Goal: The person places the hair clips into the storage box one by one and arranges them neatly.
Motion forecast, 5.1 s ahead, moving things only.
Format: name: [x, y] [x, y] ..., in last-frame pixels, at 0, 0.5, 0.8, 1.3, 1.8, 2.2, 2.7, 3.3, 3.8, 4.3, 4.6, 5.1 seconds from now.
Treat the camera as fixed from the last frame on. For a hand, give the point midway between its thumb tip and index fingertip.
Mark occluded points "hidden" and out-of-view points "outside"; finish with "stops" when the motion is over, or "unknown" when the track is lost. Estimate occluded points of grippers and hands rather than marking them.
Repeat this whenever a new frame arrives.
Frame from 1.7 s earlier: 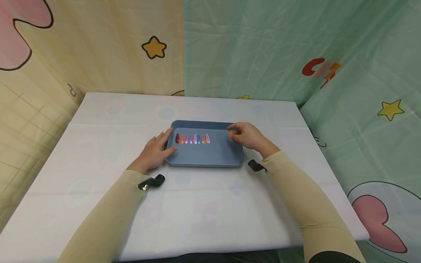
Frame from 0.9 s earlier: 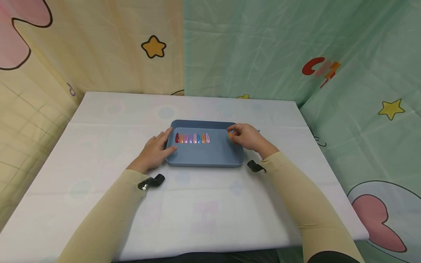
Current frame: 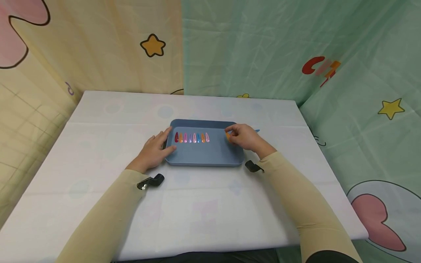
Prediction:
orange hair clip: [228, 136] [226, 136] [225, 136] [224, 136] [224, 137] [224, 137] [224, 137] [223, 137] [223, 137] [222, 132] [221, 130] [214, 132]
right hand: [226, 134] [224, 135] [224, 135] [223, 136] [223, 136] [223, 136] [223, 136] [222, 136] [221, 136] [222, 131] [219, 128] [213, 131]

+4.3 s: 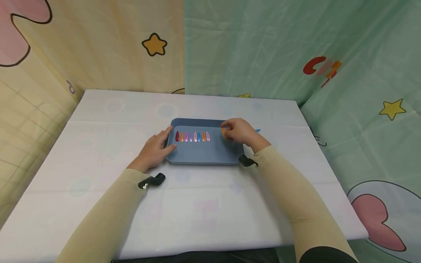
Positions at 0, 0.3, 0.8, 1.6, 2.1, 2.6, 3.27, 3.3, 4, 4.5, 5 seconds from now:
orange hair clip: [223, 131] [222, 129] [215, 131] [211, 135] stops
right hand: [223, 130] [220, 128] [214, 130] [210, 135] [212, 128] [251, 114] [255, 129] [255, 129] [255, 132] [255, 133] [251, 123]

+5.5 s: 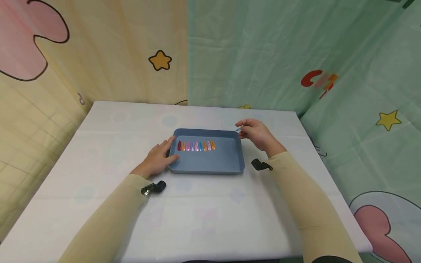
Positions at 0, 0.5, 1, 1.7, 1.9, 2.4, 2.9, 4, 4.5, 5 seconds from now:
blue hair clip: [239, 130] [230, 129] [223, 133] [219, 139] [219, 141] [218, 143] stops
right hand: [238, 128] [228, 127] [220, 132] [217, 137] [216, 139] [217, 142] [217, 143] [215, 145] stops

